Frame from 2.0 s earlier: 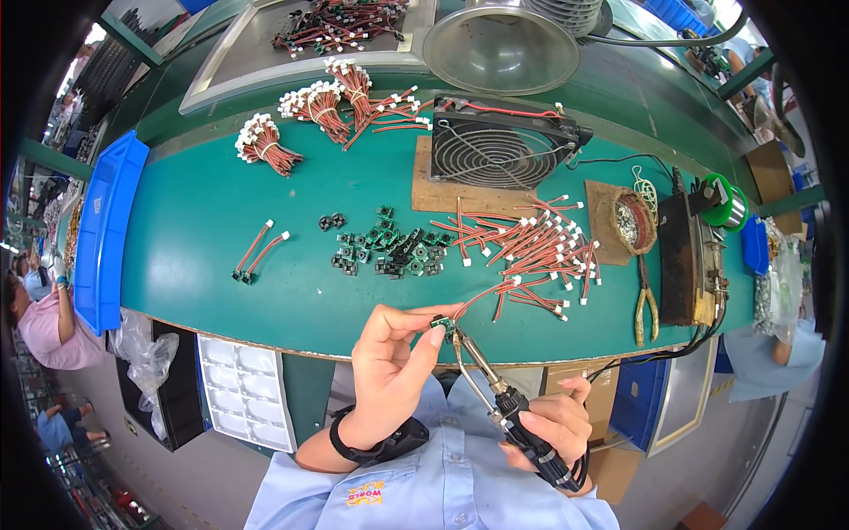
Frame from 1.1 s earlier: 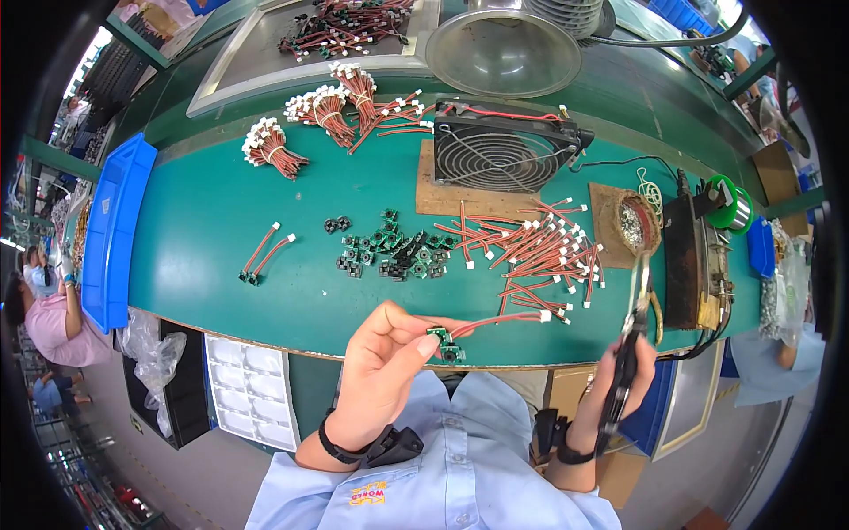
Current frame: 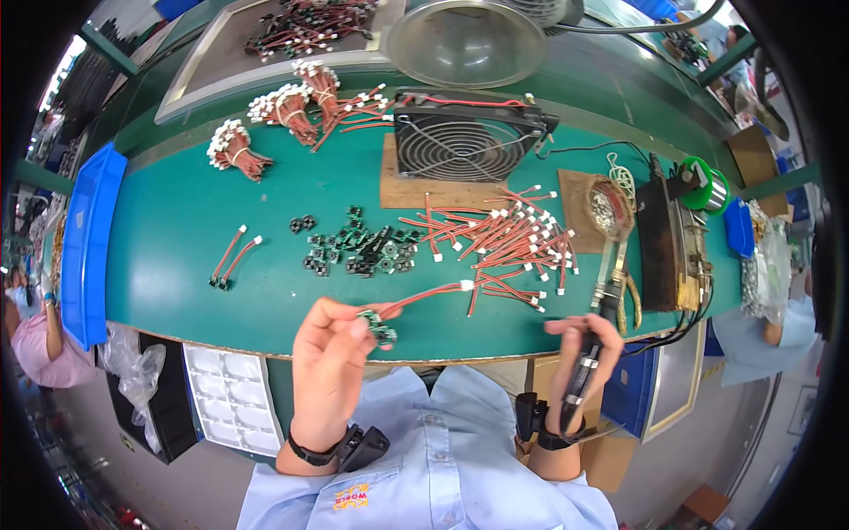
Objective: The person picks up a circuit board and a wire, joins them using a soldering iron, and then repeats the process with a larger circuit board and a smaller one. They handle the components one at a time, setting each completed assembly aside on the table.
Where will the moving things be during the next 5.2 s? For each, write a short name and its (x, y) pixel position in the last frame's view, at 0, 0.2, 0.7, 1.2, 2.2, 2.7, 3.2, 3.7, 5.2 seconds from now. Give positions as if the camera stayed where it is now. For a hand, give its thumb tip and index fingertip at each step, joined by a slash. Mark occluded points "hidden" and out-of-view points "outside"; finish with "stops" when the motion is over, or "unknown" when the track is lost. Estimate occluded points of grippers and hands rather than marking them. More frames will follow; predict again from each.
black soldering iron: (601, 318) (554, 288) (530, 258) (589, 272) (527, 323) (549, 305) (512, 313) (505, 311) (501, 312)
green circuit board with wire attached: (377, 329) (377, 333) (393, 328) (403, 325) (455, 359) (447, 362) (440, 369) stops
red-black wire with white connector: (511, 295) (503, 288) (509, 282) (514, 275) (474, 368) (481, 366) (469, 390) stops
left hand: (358, 323)/(357, 320) (358, 327)/(355, 323) (378, 321)/(374, 316) (395, 322)/(395, 313) (453, 383)/(462, 376) (443, 369)/(439, 336) (426, 366)/(448, 344) (416, 369)/(441, 354) (423, 370)/(440, 352)
right hand: (568, 329)/(586, 314) (527, 299)/(540, 287) (514, 293)/(511, 269) (531, 289)/(560, 276) (483, 381)/(498, 363) (481, 380)/(539, 345) (455, 394)/(505, 359) (448, 396)/(491, 363) (452, 395)/(495, 362)

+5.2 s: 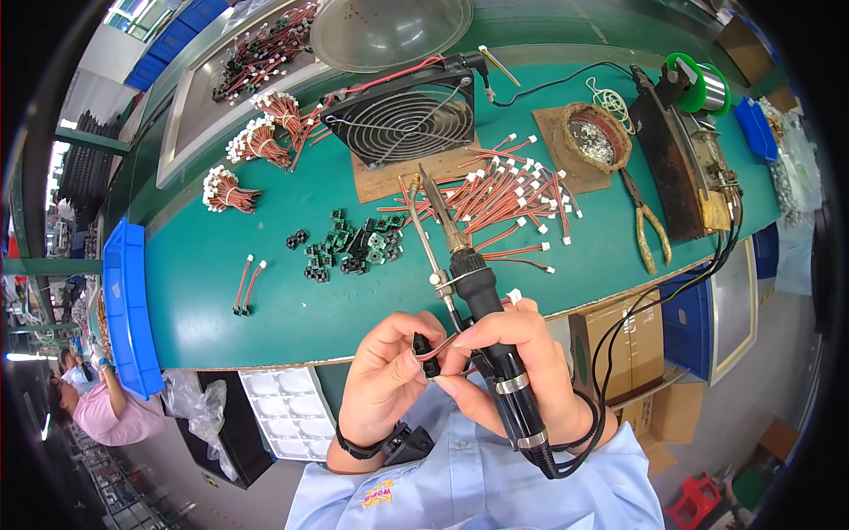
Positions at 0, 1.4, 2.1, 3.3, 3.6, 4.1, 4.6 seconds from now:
black soldering iron: (475, 282) (467, 284) (474, 280) (505, 374) stops
green circuit board with wire attached: (426, 355) (429, 358) (431, 358) (376, 299) (379, 302) (385, 303) (386, 302)
red-black wire with white connector: (462, 374) (467, 375) (469, 370) (422, 267) (425, 269) stops
left hand: (408, 357)/(432, 334) (412, 357)/(431, 340) (419, 363)/(427, 341) (389, 301)/(373, 307) (397, 305)/(378, 310) stops
right hand: (446, 378)/(468, 339) (451, 379)/(467, 332) (458, 375)/(471, 331) (498, 419)/(511, 383) (497, 413)/(507, 378) (500, 415)/(513, 377) (500, 417)/(514, 376)

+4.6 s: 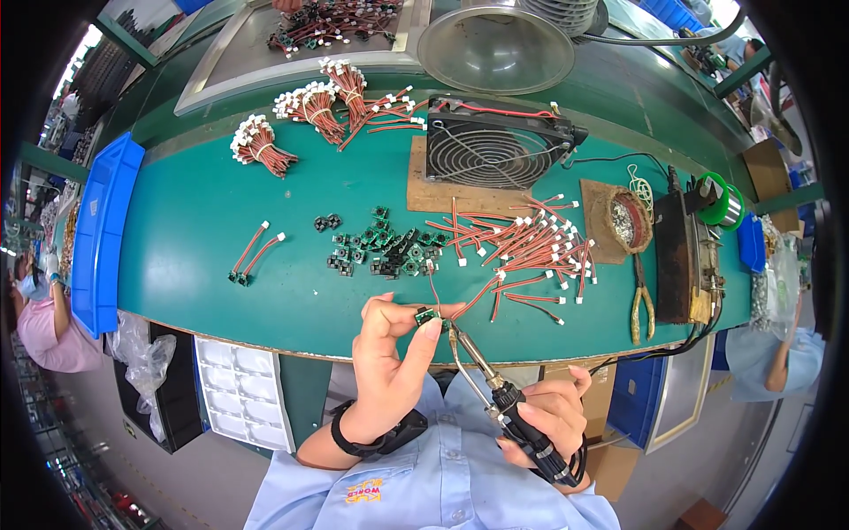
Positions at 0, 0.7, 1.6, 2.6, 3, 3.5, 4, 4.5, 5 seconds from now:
black soldering iron: (508, 399) (507, 405) (589, 303) (548, 304) (558, 305) (553, 341) (604, 331) (595, 333) (598, 337)
green circuit board with wire attached: (430, 317) (430, 320) (280, 293) (243, 291) stops
red-black wire with white connector: (476, 295) (476, 296) (316, 271) (269, 276) stops
red-black wire with white connector: (533, 297) (533, 297) (533, 297) (507, 316) (515, 318) (505, 367) (573, 363) (565, 369) (548, 373)
pile of small green circuit boards: (385, 248) (385, 248) (385, 248) (385, 248) (385, 248) (385, 248) (385, 248) (425, 265) (439, 285)
left hand: (434, 324)/(414, 324) (434, 324)/(413, 324) (277, 297)/(281, 294) (481, 340)/(489, 312) (496, 324)/(498, 308) (487, 370)/(492, 365) (346, 260)/(315, 225) (421, 297)/(400, 253) (393, 230)/(408, 212)
right hand: (494, 441)/(519, 407) (494, 440)/(515, 414) (555, 321)/(574, 308) (524, 335)/(530, 318) (525, 331)/(540, 324) (505, 377)/(529, 367) (552, 363)/(591, 361) (545, 366)/(579, 364) (547, 369)/(581, 366)

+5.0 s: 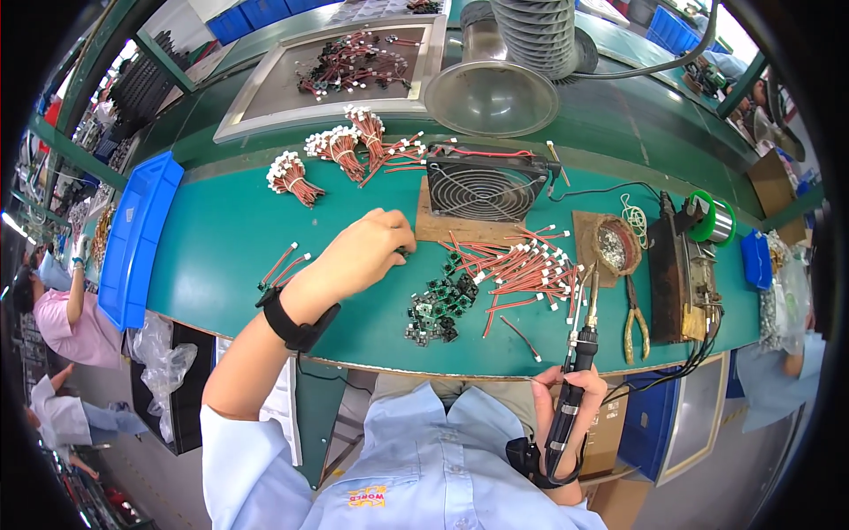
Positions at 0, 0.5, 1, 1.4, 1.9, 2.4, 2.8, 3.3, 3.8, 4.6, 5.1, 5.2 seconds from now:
black soldering iron: (584, 351) (563, 330) (530, 327) (512, 326) (510, 326) (506, 326) (505, 329) (511, 319) (554, 326) (612, 332) (613, 347) (591, 384)
small green circuit board: (402, 250) (385, 317) (462, 382) (453, 391) (452, 392) (452, 394) (453, 399) (455, 383) (494, 376) (483, 363) (463, 333) (450, 331)
red-black wire with white connector: (532, 383) (510, 384) (484, 385) (478, 392) (481, 395) (480, 395) (480, 399) (502, 381) (521, 365) (519, 348) (501, 311) (491, 307)
left hand: (401, 255)/(415, 240) (377, 319)/(382, 309) (454, 375)/(460, 362) (444, 379)/(454, 373) (442, 376)/(451, 374) (442, 382)/(452, 376) (445, 386)/(451, 379) (446, 383)/(458, 365) (484, 376)/(490, 368) (479, 360)/(474, 354) (455, 334)/(455, 331) (442, 329)/(442, 326)
right hand: (537, 383)/(566, 377) (512, 373)/(553, 355) (479, 391)/(519, 364) (463, 395)/(503, 370) (465, 396)/(501, 369) (465, 397)/(498, 368) (465, 403)/(495, 372) (467, 387)/(505, 352) (511, 369)/(545, 334) (576, 357)/(619, 331) (608, 388)/(637, 341) (569, 399)/(604, 355)

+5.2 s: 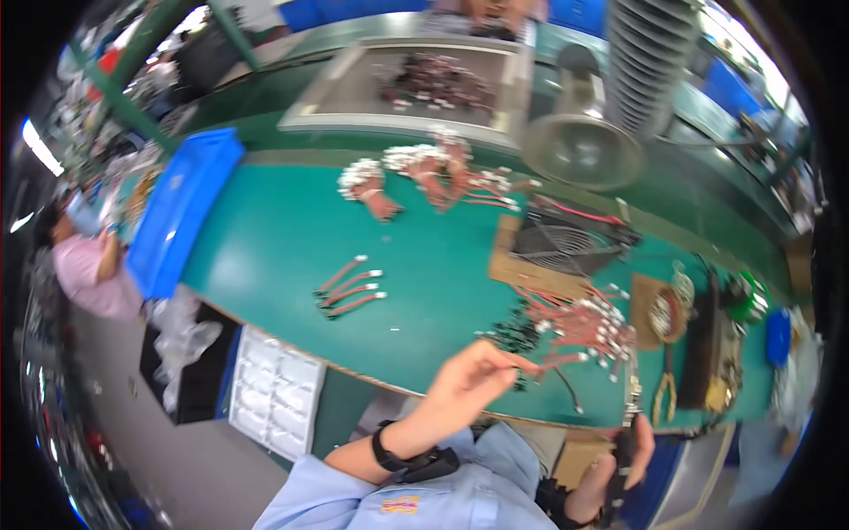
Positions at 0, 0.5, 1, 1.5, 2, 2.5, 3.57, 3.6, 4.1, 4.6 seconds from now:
black soldering iron: (625, 444) (556, 462) (551, 463) (551, 461) (547, 464) (551, 463) (655, 399) (655, 399) (593, 372) (598, 399)
small green circuit board: (519, 378) (524, 389) (521, 391) (522, 389) (522, 388) (525, 389) (512, 416) (513, 416) (457, 374) (521, 430)
red-black wire with white connector: (560, 362) (565, 375) (560, 375) (561, 374) (561, 370) (566, 373) (563, 414) (563, 414) (498, 352) (548, 424)
red-black wire with white connector: (569, 387) (569, 387) (569, 387) (569, 387) (569, 387) (569, 387) (569, 387) (569, 387) (566, 375) (545, 432)
left hand: (511, 375)/(513, 372) (518, 381)/(516, 382) (517, 385)/(513, 383) (517, 383)/(515, 384) (517, 383)/(516, 381) (518, 382)/(516, 380) (505, 393)/(505, 396) (505, 394)/(505, 396) (448, 368)/(444, 364) (520, 430)/(530, 416)
right hand: (604, 456)/(640, 420) (532, 490)/(559, 472) (529, 492)/(558, 470) (529, 491)/(558, 468) (524, 492)/(553, 471) (527, 493)/(557, 469) (644, 394)/(667, 380) (643, 394)/(665, 379) (572, 392)/(580, 380) (549, 434)/(578, 425)

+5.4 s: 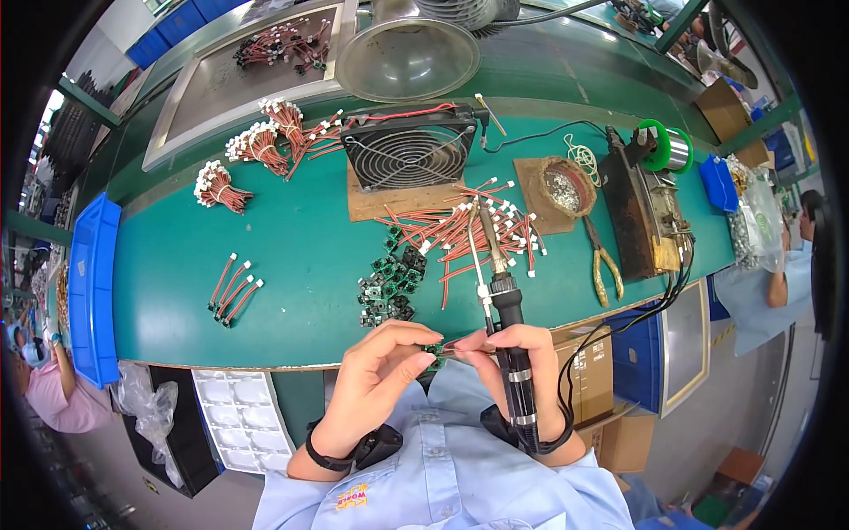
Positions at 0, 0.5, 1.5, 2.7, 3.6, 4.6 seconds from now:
black soldering iron: (505, 297) (495, 289) (474, 296) (470, 294) (532, 281) (488, 377)
small green circuit board: (430, 358) (426, 347) (425, 356) (425, 357) (417, 341) (398, 305)
red-black wire with white connector: (463, 341) (456, 336) (446, 347) (447, 349) (437, 309) (400, 278)
red-black wire with white connector: (462, 355) (458, 351) (466, 368) (469, 367) (465, 334) (427, 282)
left hand: (427, 358)/(434, 338) (420, 356)/(418, 324) (409, 350)/(427, 336) (412, 352)/(426, 338) (411, 343)/(412, 330) (395, 310)/(393, 302)
right hand: (465, 356)/(494, 337) (458, 367)/(492, 328) (438, 379)/(468, 346) (437, 381)/(467, 343) (466, 354)/(509, 313) (482, 417)/(495, 383)

